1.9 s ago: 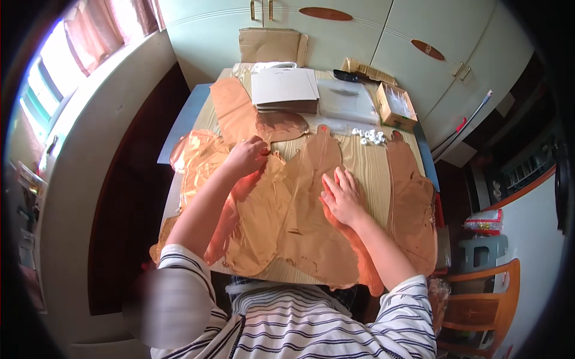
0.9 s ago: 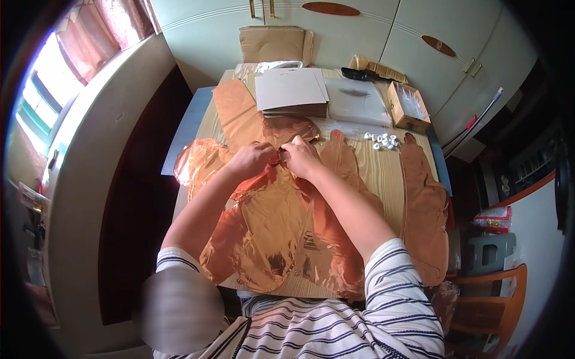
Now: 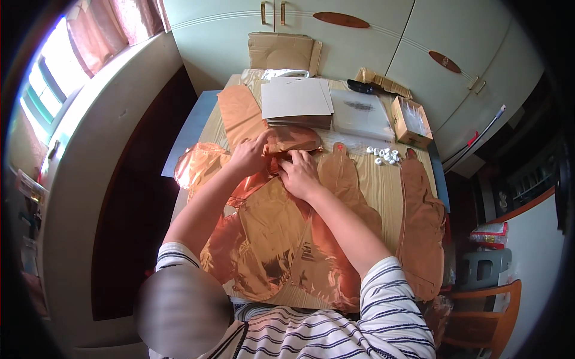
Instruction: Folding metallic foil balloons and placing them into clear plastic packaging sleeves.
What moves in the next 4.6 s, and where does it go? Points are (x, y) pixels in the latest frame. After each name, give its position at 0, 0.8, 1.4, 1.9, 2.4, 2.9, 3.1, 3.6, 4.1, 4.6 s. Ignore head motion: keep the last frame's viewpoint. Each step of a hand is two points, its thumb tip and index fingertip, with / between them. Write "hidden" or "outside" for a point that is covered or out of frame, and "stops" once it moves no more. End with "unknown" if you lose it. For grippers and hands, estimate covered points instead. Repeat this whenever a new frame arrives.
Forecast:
rose-gold foil letter balloon: (253, 131) (244, 120) (202, 62) (278, 157) (342, 217) (356, 243) (348, 231) (339, 239) stops
left hand: (269, 158)/(266, 149) (233, 99)/(233, 98) (180, 57)/(179, 56) (231, 148)/(235, 136) (331, 182)/(343, 170) (320, 273)/(326, 243) (321, 272)/(324, 251) (303, 271)/(310, 251) (299, 260)/(302, 249) (309, 242)/(313, 234)
right hand: (280, 173)/(281, 165) (274, 161)/(286, 143) (284, 146)/(294, 134) (322, 123)/(325, 112) (352, 180)/(354, 170) (404, 257)/(401, 247) (366, 284)/(362, 275) (351, 297)/(350, 289) (347, 300)/(345, 291) (346, 301)/(344, 290)

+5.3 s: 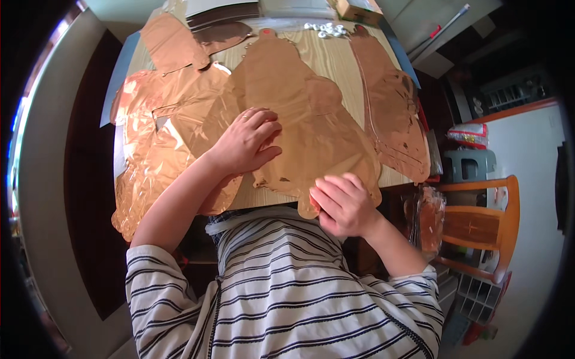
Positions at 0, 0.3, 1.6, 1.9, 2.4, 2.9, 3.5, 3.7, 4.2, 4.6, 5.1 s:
left hand: (276, 149)/(280, 127) (274, 151)/(279, 125) (296, 147)/(311, 135) (298, 147)/(312, 134) (284, 164)/(312, 131) (285, 153)/(309, 131) (303, 156)/(318, 142) (301, 157)/(316, 141) (301, 157)/(315, 142) (299, 145)/(310, 130) (283, 107)/(285, 89)
right hand: (321, 209)/(321, 194) (343, 212)/(337, 215) (343, 186)/(343, 188) (333, 184)/(339, 183) (313, 194)/(313, 183) (314, 170)/(317, 145) (313, 171)/(318, 146) (314, 184)/(319, 156) (325, 201)/(322, 189) (327, 202)/(323, 192) (327, 184)/(328, 167)

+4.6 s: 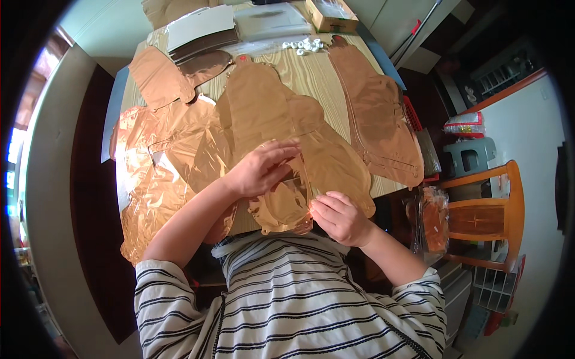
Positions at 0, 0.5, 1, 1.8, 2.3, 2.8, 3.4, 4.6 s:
large rose-gold foil letter balloon: (223, 144) (223, 144) (269, 157) (269, 150) (265, 152) (264, 154) (266, 153) (270, 154)
left hand: (287, 168)/(296, 152) (269, 131)/(269, 114) (270, 131)/(270, 114) (269, 130)/(267, 115) (262, 121)/(263, 106) (281, 144)/(274, 111) unknown
right hand: (320, 219)/(316, 210) (318, 202)/(316, 186) (307, 107)/(316, 104) (288, 124)/(283, 102) (287, 124)/(281, 99) (284, 125)/(276, 100) (339, 143)/(352, 146) (363, 196)/(370, 208)

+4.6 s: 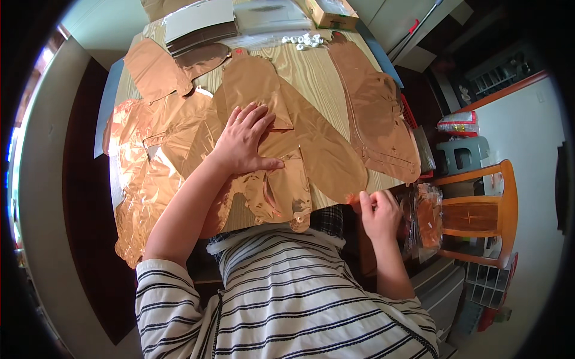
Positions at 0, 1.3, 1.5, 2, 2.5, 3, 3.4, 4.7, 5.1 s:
right hand: (361, 191)/(367, 203) (279, 143)/(283, 110) (279, 145)/(284, 110) (277, 146)/(283, 111) (275, 149)/(282, 111) (276, 151)/(284, 113) (277, 154)/(282, 114) (291, 163)/(290, 129) (295, 165)/(291, 131)

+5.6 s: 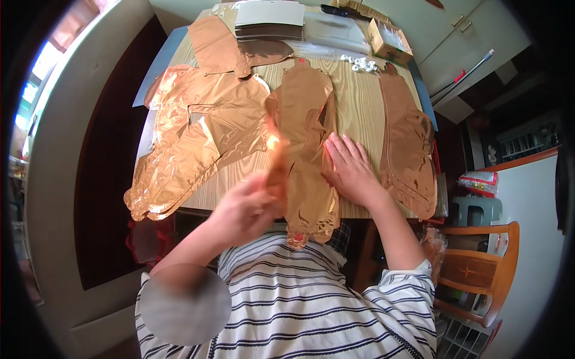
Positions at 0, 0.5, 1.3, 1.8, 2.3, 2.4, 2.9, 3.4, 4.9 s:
left hand: (277, 206)/(278, 203) (271, 160)/(278, 143) (280, 159)/(288, 137) (290, 164)/(293, 133) (295, 165)/(293, 133) (293, 165)/(293, 133) (293, 164)/(294, 135) (288, 157)/(292, 134) (294, 138)/(294, 113)
right hand: (326, 172)/(331, 141) (338, 167)/(328, 141) (335, 161)/(328, 145) (331, 152)/(324, 143) (327, 145)/(319, 135) (327, 139)/(320, 129) (319, 153)/(317, 136) (305, 163)/(306, 137) (284, 191)/(285, 168)

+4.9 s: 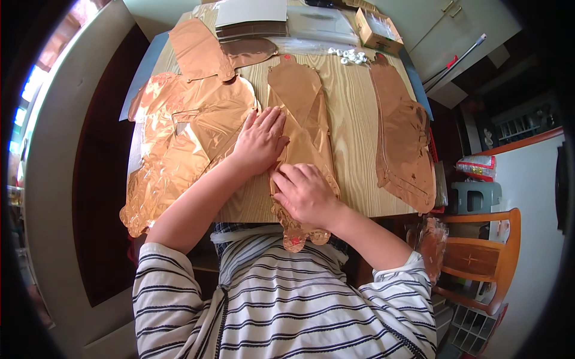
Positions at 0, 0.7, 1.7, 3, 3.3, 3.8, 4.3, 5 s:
large rose-gold foil letter balloon: (301, 151) (303, 152) hidden (304, 162) (304, 162) (308, 173) (309, 183) (306, 189)
rose-gold foil letter balloon: (301, 145) (303, 148) hidden (304, 157) (305, 157) (309, 169) (309, 178) (307, 185)
right hand: (278, 196)/(276, 172) (310, 167)/(313, 136) unknown

